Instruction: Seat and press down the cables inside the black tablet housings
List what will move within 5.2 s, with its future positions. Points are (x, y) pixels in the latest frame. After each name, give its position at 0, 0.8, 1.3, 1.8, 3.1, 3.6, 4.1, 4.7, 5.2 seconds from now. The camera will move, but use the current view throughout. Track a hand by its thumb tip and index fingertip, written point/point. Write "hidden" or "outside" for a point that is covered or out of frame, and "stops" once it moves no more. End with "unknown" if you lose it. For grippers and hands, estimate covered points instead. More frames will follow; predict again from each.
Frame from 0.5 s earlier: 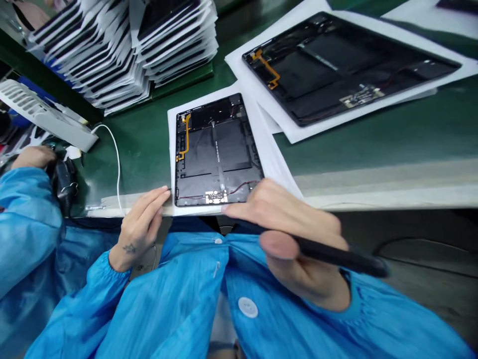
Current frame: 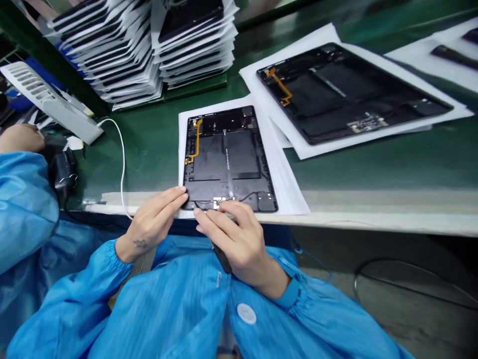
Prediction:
black pen-shaped pressing tool: (218, 251) (215, 196) (209, 204) (245, 210) (244, 216) (239, 212) (245, 219) (238, 204) (242, 206)
left hand: (172, 209)/(189, 196) (183, 213)/(199, 197) (169, 212)/(186, 203) (174, 210)/(192, 204) (179, 210)/(198, 200) (179, 208)/(196, 201) (180, 209)/(197, 202) (160, 206)/(178, 196) (163, 210)/(187, 197)
right hand: (201, 223)/(196, 212) (195, 194)/(189, 203) (191, 201)/(184, 207) (221, 203)/(209, 206) (220, 207)/(207, 207) (216, 206)/(205, 205) (222, 211)/(209, 210) (213, 197)/(203, 201) (223, 198)/(213, 205)

